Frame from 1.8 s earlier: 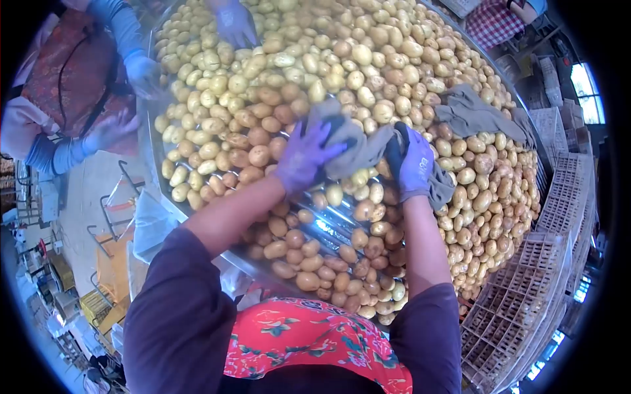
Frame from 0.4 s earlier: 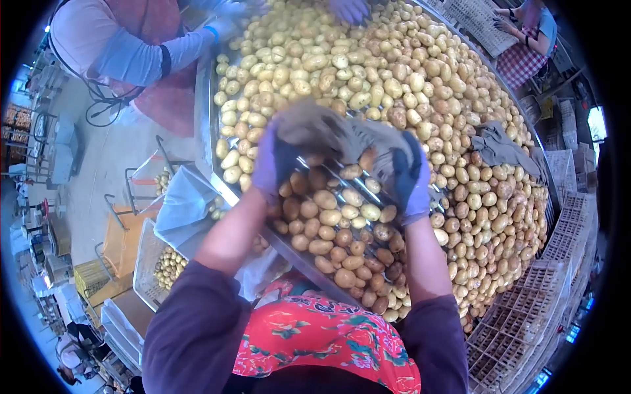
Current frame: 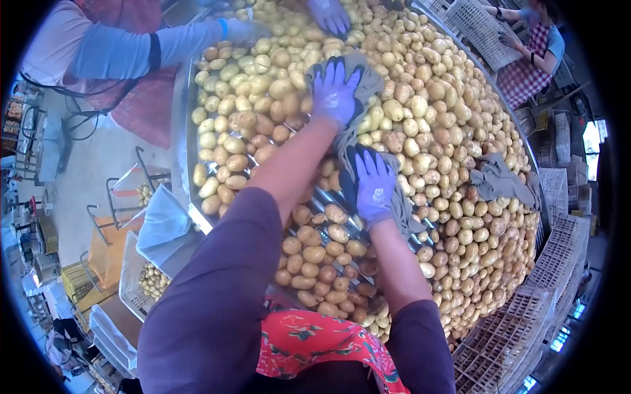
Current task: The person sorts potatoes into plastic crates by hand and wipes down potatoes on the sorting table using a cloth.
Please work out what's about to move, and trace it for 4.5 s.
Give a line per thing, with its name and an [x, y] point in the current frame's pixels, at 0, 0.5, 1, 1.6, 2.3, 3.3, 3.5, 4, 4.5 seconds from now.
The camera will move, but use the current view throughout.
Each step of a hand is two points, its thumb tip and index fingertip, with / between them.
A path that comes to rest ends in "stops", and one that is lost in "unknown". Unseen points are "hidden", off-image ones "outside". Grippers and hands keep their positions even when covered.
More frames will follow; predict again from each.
grey cloth: [353, 133] [347, 122] [317, 161] [342, 266] [366, 296] [419, 380] [492, 377] [451, 389] [415, 371]
left hand: [346, 101]/[357, 76] [320, 123]/[332, 98] [278, 186]/[288, 165] [300, 300]/[317, 285] [339, 312]/[355, 294] outside [379, 370]/[394, 355] [427, 385]/[449, 372] outside/[423, 380]
right hand: [360, 179]/[357, 158] [363, 163]/[361, 145] [328, 198]/[333, 180] [345, 303]/[343, 289] [373, 320]/[370, 311] [451, 346]/[448, 330] outside/[525, 380] [458, 387]/[488, 373] [397, 368]/[414, 348]

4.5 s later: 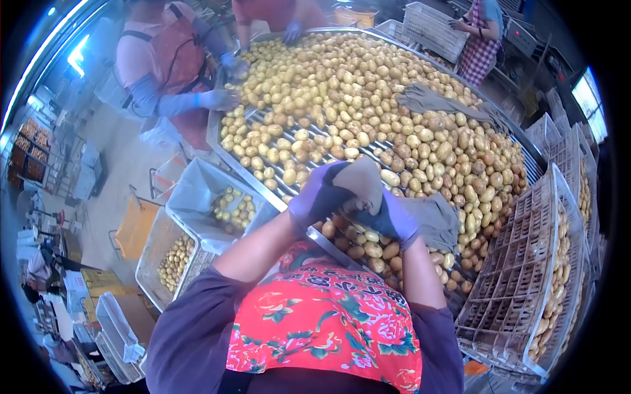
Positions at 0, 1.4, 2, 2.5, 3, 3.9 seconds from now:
grey cloth: [363, 185] [343, 174] [348, 173] [345, 166] [344, 166] [342, 178]
left hand: [358, 186]/[363, 172] [292, 153]/[296, 145] [302, 92]/[301, 91] [282, 96]/[286, 94] [287, 116]/[289, 109] [168, 187]/[189, 182]
right hand: [361, 218]/[362, 180] [342, 168]/[347, 146] [346, 165]/[349, 147] [339, 161]/[344, 138] [339, 160]/[343, 139] [340, 162]/[343, 143]

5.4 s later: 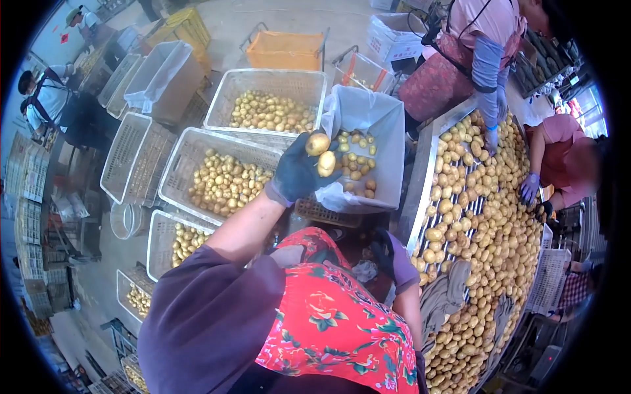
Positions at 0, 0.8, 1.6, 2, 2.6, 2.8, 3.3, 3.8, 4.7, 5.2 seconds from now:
grey cloth: [443, 298] [443, 298] [443, 298] [443, 298] [452, 293] [443, 287] [428, 310] [427, 302] outside [435, 346]
pale yellow potato: [326, 164] [321, 143] [334, 143] [279, 89] hidden hidden hidden hidden hidden hidden
left hand: [313, 147]/[328, 141] [328, 130]/[332, 128] [338, 162]/[344, 134] [287, 107]/[283, 101] [399, 219]/[405, 215] [419, 195]/[423, 187] [440, 199]/[448, 193] [438, 201]/[447, 197] [407, 356]/[406, 357] [460, 375]/[464, 376]
right hand: [374, 246]/[380, 230] [378, 250]/[384, 233] [370, 257]/[376, 241] [370, 266]/[375, 251] [452, 269]/[459, 263] [469, 263]/[478, 262] [441, 309]/[449, 313] [441, 308]/[445, 317] outside [439, 368]/[452, 371]

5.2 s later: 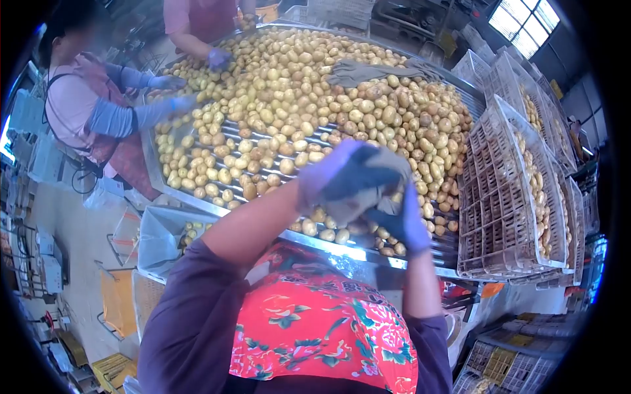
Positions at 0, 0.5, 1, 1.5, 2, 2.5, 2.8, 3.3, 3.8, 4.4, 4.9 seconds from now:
grey cloth: [367, 185] [389, 143] [346, 119] [268, 76] [296, 96] [268, 148] [263, 109] [278, 104] [279, 102] [246, 148] [264, 179]
left hand: [385, 186]/[393, 172] [290, 141]/[284, 124] [223, 162]/[216, 150] [273, 81]/[264, 64] [283, 82]/[292, 71] [247, 136]/[256, 125] [246, 104]/[249, 90] [257, 98]/[256, 81] [259, 98]/[262, 86] [228, 159]/[233, 143] [245, 186]/[252, 170]
right hand: [380, 203]/[391, 176] [418, 83]/[420, 74] [296, 107]/[296, 90] [277, 82]/[275, 71] [322, 101]/[314, 88] [302, 144]/[293, 134] [285, 118]/[277, 104] [300, 99]/[297, 81] [296, 106]/[289, 88] [274, 157]/[262, 143] [293, 193]/[282, 179]

